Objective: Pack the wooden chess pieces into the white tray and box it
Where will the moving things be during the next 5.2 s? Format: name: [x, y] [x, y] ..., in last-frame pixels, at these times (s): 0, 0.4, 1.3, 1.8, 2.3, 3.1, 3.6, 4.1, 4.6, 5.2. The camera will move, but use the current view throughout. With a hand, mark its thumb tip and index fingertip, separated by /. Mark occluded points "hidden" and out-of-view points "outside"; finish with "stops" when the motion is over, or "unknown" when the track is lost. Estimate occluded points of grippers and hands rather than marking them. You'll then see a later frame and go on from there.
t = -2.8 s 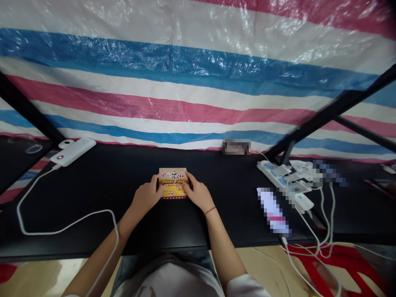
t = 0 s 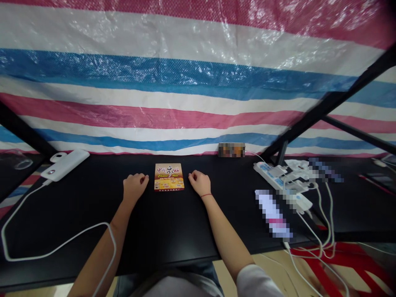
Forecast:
yellow printed chess box lid: [169, 177] [169, 177] [169, 177] [170, 180] [169, 183] [152, 179] [146, 186] [143, 187] [132, 184] [132, 184]
white tray of chess pieces: hidden hidden hidden hidden hidden [162, 196] [162, 196] [169, 185] [170, 183] [167, 185]
left hand: [146, 177]/[143, 183] [146, 177]/[143, 183] [152, 176]/[153, 172] [161, 185]/[164, 179] [162, 188]/[164, 181] [142, 187]/[146, 181] [119, 112]/[126, 107] [144, 173]/[146, 168] [151, 175]/[153, 171] [151, 176]/[152, 175]
right hand: [191, 175]/[192, 180] [190, 175]/[192, 180] [188, 174]/[186, 175] [182, 180]/[181, 178] [180, 176]/[179, 171] [154, 175]/[153, 168] [123, 201]/[122, 198] [184, 176]/[181, 174] [186, 176]/[181, 175] [181, 178]/[178, 177]

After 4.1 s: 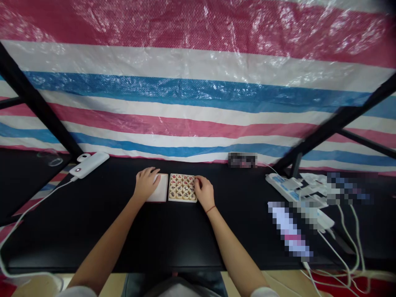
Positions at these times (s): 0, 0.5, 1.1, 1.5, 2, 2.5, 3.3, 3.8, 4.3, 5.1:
yellow printed chess box lid: [157, 188] [148, 185] stops
round wooden chess piece: hidden hidden hidden hidden [179, 177] [203, 173] stops
left hand: [158, 176]/[160, 171] [164, 178]/[166, 175] [164, 179]/[165, 178] [170, 177]/[169, 177] [176, 177]/[174, 177] [168, 176]/[169, 175] [170, 175]/[167, 179] [170, 176]/[167, 181] [170, 178]/[169, 180] [176, 175]/[177, 174]
right hand: [196, 181]/[192, 179] [197, 182]/[192, 180] [192, 183]/[189, 182] [192, 184]/[189, 182] [186, 182]/[185, 174] [202, 175]/[200, 172] [203, 178]/[201, 177] [202, 177]/[201, 178] [202, 177]/[200, 177] [204, 175]/[203, 172]

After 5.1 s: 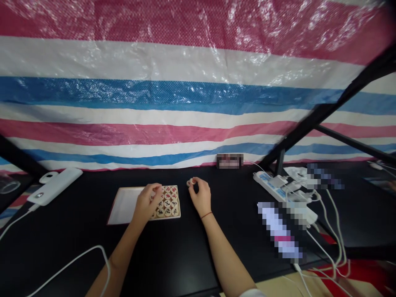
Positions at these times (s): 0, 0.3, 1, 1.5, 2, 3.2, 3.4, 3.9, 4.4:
round wooden chess piece: [194, 181] [189, 181] [186, 180] stops
round wooden chess piece: hidden hidden hidden hidden hidden [158, 185] [159, 186] [171, 191] [199, 180]
left hand: [160, 189]/[161, 187] [152, 189]/[154, 188] [153, 191]/[155, 191] [153, 191]/[156, 191] [160, 188]/[158, 192] [160, 188]/[158, 183] [161, 189]/[158, 181] [168, 196]/[172, 189] [161, 192]/[164, 187]
right hand: [191, 184]/[189, 180] [190, 185]/[188, 182] [187, 183]/[186, 180] [187, 184]/[185, 180] [179, 188]/[177, 188] [195, 182]/[194, 180] [194, 183]/[192, 182] [171, 196]/[170, 193] [198, 180]/[198, 179]

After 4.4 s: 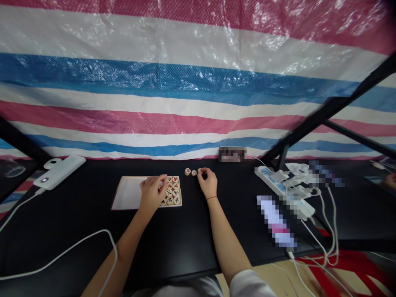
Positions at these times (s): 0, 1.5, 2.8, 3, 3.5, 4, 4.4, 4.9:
round wooden chess piece: hidden hidden hidden [175, 179] [179, 177] [200, 171] stops
round wooden chess piece: hidden hidden hidden [168, 177] [171, 176] [164, 174] [173, 180] [203, 170]
left hand: [164, 181]/[166, 177] [166, 179]/[164, 182] [168, 179]/[167, 182] [168, 177]/[166, 177] [171, 178]/[169, 176] [165, 177]/[164, 170] [172, 183]/[174, 177] [170, 181]/[172, 173]
right hand: [200, 171]/[200, 171] [179, 180]/[178, 179] [180, 179]/[178, 180] [176, 182]/[177, 177] [181, 180]/[178, 175] [202, 173]/[201, 172] [175, 183]/[174, 178] [202, 171]/[203, 167]

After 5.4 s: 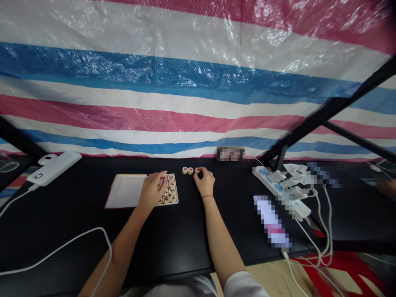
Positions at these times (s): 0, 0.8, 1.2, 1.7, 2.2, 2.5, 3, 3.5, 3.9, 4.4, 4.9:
round wooden chess piece: hidden hidden hidden [172, 174] [185, 172] [204, 172] [202, 172] [202, 172] [202, 172] hidden hidden
round wooden chess piece: hidden hidden hidden hidden [172, 173] [164, 169] [173, 179] [190, 172] [205, 170] [202, 170] [201, 171]
left hand: [165, 179]/[168, 172] [162, 175]/[160, 179] [169, 177]/[168, 180] [172, 175]/[169, 176] [172, 175]/[170, 174] [164, 172]/[165, 167] [170, 182]/[175, 176] [174, 182]/[177, 176] [159, 179]/[162, 173] stops
right hand: [197, 173]/[197, 171] [183, 175]/[182, 172] [175, 177]/[174, 178] [177, 179]/[175, 175] [186, 175]/[186, 171] [205, 174]/[204, 172] [174, 183]/[175, 177] [189, 175]/[190, 168] [204, 172]/[204, 166] [202, 172]/[203, 168] [201, 174]/[202, 170]

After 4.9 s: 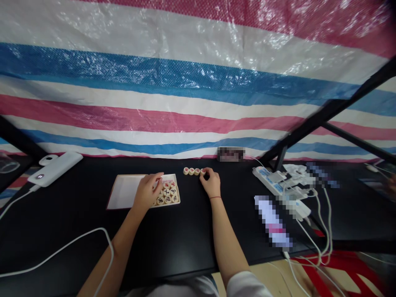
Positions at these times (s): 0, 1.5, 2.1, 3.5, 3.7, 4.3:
round wooden chess piece: hidden hidden hidden [161, 180] [170, 184] [189, 176]
left hand: [160, 180]/[164, 174] [154, 185]/[153, 186] [156, 187]/[156, 186] [164, 184]/[164, 174] [166, 189]/[172, 178] [163, 185]/[167, 179]
right hand: [203, 174]/[203, 171] [179, 182]/[173, 179] [181, 181]/[175, 178] [181, 180]/[181, 174] [169, 190]/[168, 183] [189, 179]/[189, 176]

